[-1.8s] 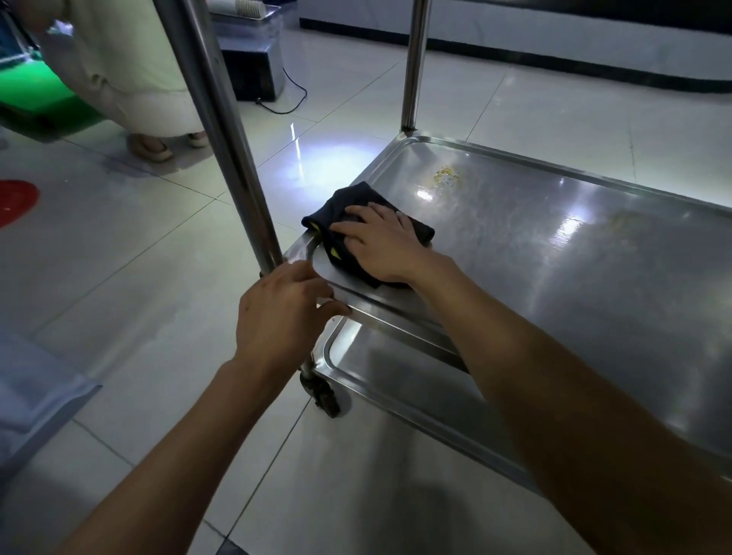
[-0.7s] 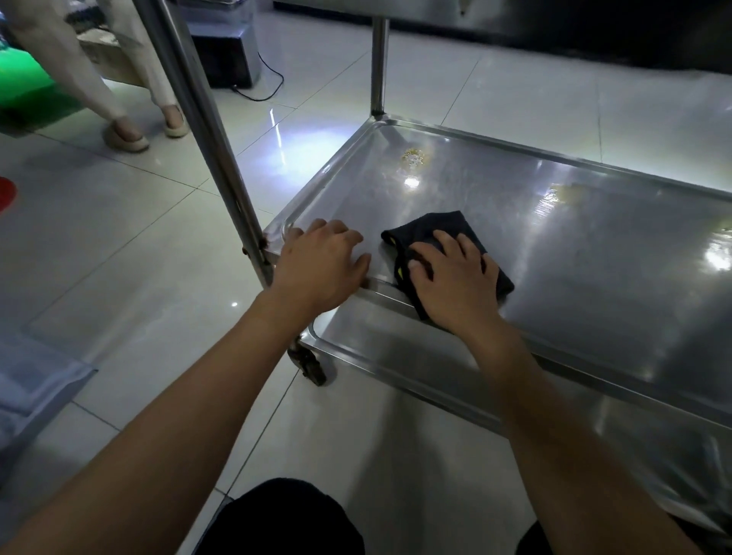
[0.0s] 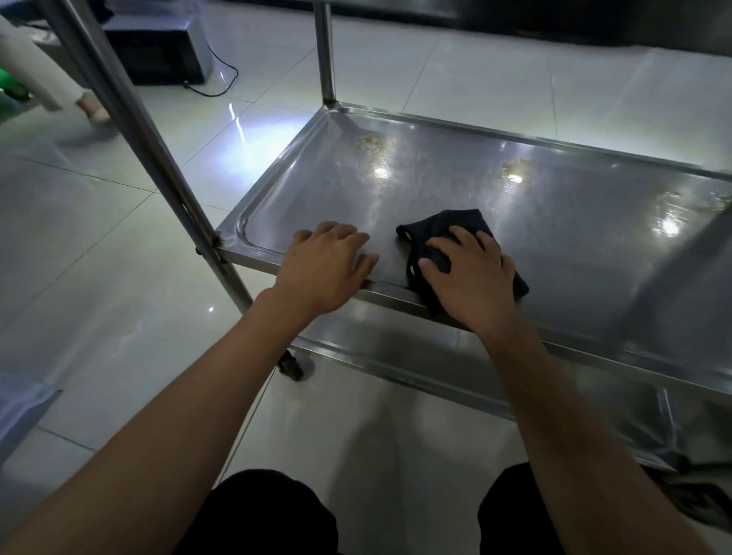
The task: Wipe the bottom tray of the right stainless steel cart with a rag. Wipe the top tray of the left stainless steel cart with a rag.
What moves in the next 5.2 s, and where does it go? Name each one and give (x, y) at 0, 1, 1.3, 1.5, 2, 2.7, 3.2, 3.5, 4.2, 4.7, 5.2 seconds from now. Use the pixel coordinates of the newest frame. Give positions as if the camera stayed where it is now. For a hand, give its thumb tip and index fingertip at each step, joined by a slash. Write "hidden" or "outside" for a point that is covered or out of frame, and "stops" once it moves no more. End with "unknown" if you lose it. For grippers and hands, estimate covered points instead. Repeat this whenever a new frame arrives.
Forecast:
black rag: (457, 259) (440, 268) (371, 301) (192, 257) hidden outside outside outside outside outside outside
left hand: (371, 253)/(363, 238) (366, 269)/(361, 259) (257, 273)/(258, 271) outside unknown
right hand: (426, 256)/(430, 239) (442, 271)/(431, 254) (377, 301)/(363, 277) (208, 250)/(195, 216) unknown

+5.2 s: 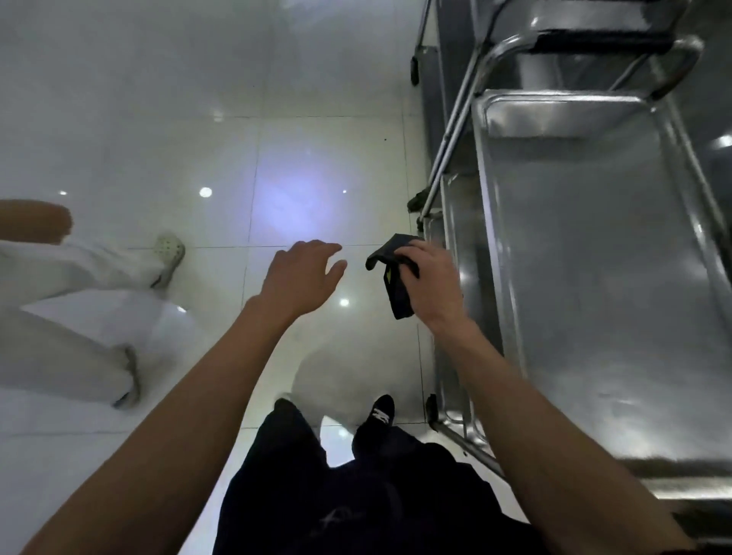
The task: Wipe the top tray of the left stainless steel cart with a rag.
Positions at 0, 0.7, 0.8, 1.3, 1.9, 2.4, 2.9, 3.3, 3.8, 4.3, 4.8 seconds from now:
black rag: (397, 270) (392, 234) (396, 228) (402, 219) (427, 225) (467, 236) (464, 237) (464, 238) (464, 226) (463, 226) (460, 209)
left hand: (341, 261)/(337, 245) (355, 181)/(364, 178) (361, 175)/(371, 172) (383, 168)/(393, 169) (419, 195)/(431, 196) (450, 203)/(458, 206) (447, 201)/(451, 204) (447, 201)/(448, 202) (446, 199)/(446, 202) (439, 197)/(446, 198) (434, 184)/(441, 184)
right hand: (406, 266)/(399, 251) (398, 233)/(405, 225) (402, 228)/(409, 221) (406, 219)/(415, 217) (429, 225)/(438, 224) (469, 234)/(479, 234) (462, 228)/(475, 229) (463, 227)/(474, 227) (462, 215)/(473, 216) (461, 215)/(472, 216) (457, 198)/(469, 198)

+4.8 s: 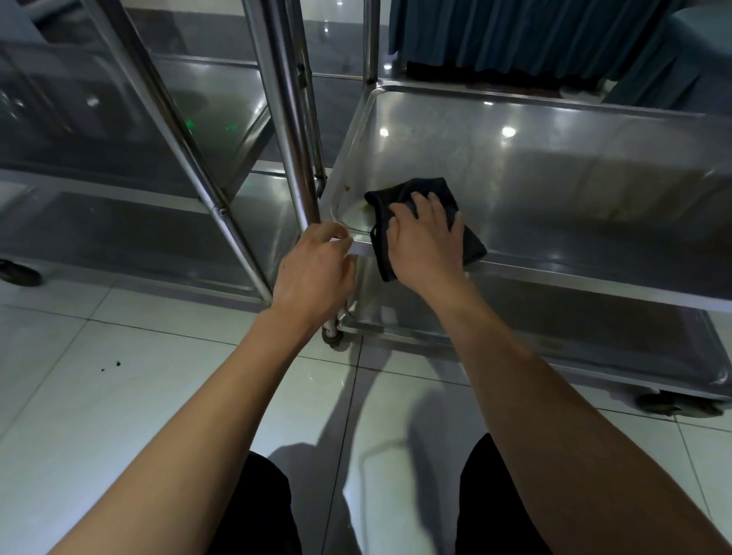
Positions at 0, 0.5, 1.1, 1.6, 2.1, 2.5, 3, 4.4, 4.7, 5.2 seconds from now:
black rag: (420, 224) (381, 214) (488, 228) (626, 248) (534, 219) (438, 196) (362, 183) (396, 194) (394, 205) (429, 244)
left hand: (344, 257)/(343, 246) (332, 256)/(341, 247) (434, 240)/(428, 235) (462, 232)/(450, 239) (417, 223)/(410, 238) (364, 227)/(361, 230) (338, 262)/(340, 228) (347, 245)/(346, 222) (340, 250)/(340, 232) (337, 249)/(339, 236)
right hand: (398, 220)/(396, 204) (362, 212)/(353, 198) (473, 222)/(460, 210) (614, 238)/(596, 225) (511, 214)/(508, 197) (416, 193)/(412, 177) (344, 185)/(326, 173) (378, 193)/(361, 178) (380, 206)/(355, 202) (419, 252)/(403, 243)

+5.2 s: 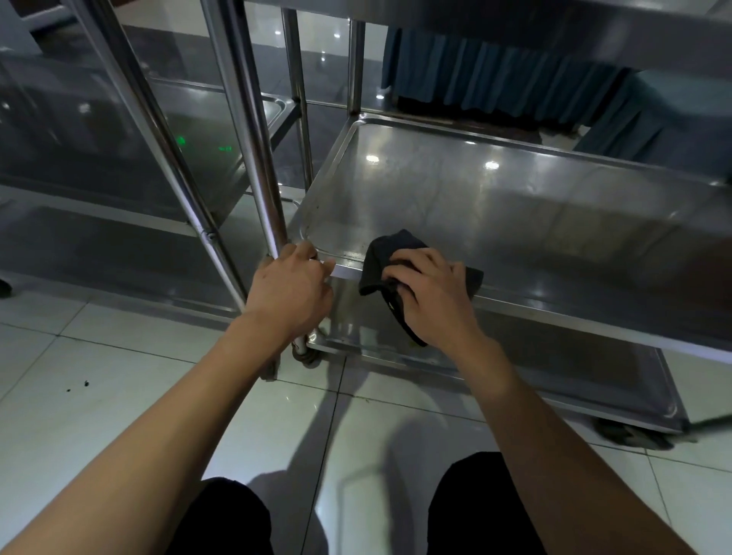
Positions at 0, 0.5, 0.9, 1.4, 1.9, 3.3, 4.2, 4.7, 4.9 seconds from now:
black rag: (412, 278) (402, 238) (376, 223) (441, 236) (577, 259) (376, 185) (526, 229) (535, 267) (538, 274)
left hand: (322, 280)/(325, 267) (347, 243)/(335, 258) (343, 244)/(337, 256) (389, 243)/(378, 246) (399, 235)/(387, 235) (390, 235)/(376, 228) (457, 253)/(440, 245) (455, 254)/(435, 247) (454, 254)/(431, 252)
right hand: (402, 286)/(387, 276) (381, 230)/(368, 221) (354, 215)/(343, 203) (422, 223)/(414, 210) (561, 239)/(552, 228) (360, 179)/(345, 173) (511, 215)/(500, 204) (516, 256)/(504, 242) (519, 262)/(507, 245)

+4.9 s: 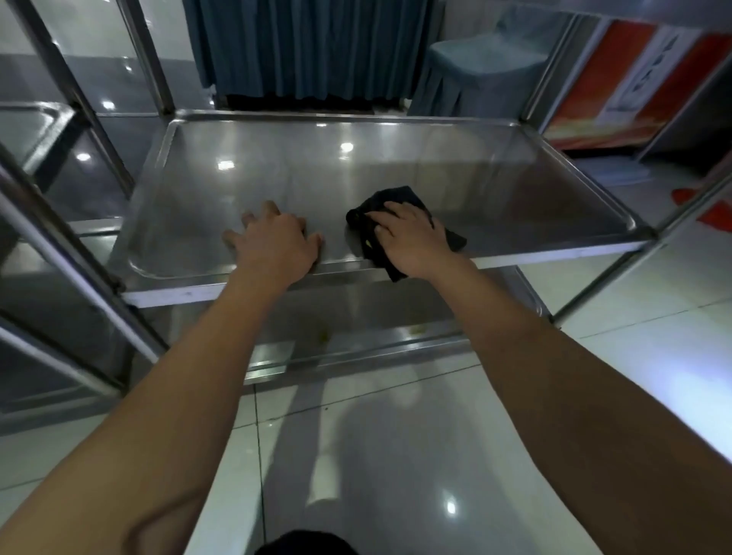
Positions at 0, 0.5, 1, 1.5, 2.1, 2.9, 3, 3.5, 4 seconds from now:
black rag: (400, 230) (414, 229) (427, 225) (478, 219) (601, 211) (485, 225) (483, 227) (565, 218) (435, 197)
left hand: (317, 234)/(296, 239) (376, 233)/(365, 233) (378, 243)/(360, 214) (417, 231)/(404, 221) (452, 231)/(442, 230) (445, 232)/(443, 228) (446, 231)/(442, 227) (451, 230)/(438, 224) (433, 229)/(409, 231)
right hand: (380, 224)/(366, 212) (395, 221)/(384, 211) (407, 220)/(395, 206) (464, 214)/(449, 201) (589, 204)/(575, 193) (469, 227)/(460, 213) (468, 226)/(458, 213) (552, 210)/(541, 200) (417, 195)/(408, 179)

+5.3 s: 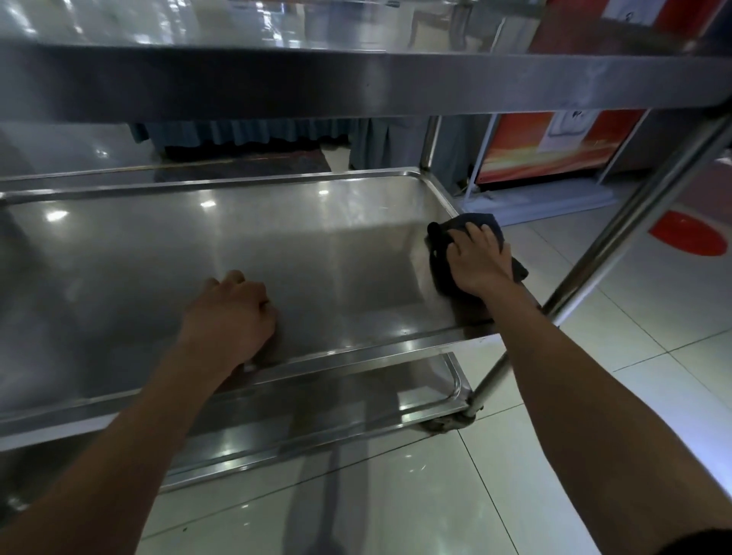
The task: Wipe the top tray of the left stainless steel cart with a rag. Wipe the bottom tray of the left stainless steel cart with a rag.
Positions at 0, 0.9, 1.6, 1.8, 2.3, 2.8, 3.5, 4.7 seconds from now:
black rag: (471, 254) (260, 263) (371, 236) (443, 234) (468, 273) (474, 319) (373, 356) (316, 467)
left hand: (263, 302)/(255, 304) (215, 307)/(218, 309) (254, 301)/(251, 300) (263, 298)/(256, 298) (312, 324)/(262, 320) (332, 345)/(311, 340) (290, 344)/(295, 340) (188, 497)/(201, 466)
right hand: (454, 241)/(451, 233) (232, 264)/(225, 248) (353, 228)/(345, 218) (425, 222)/(422, 219) (445, 258)/(442, 250) (455, 309)/(449, 296) (341, 371)/(351, 344) (296, 470)/(296, 444)

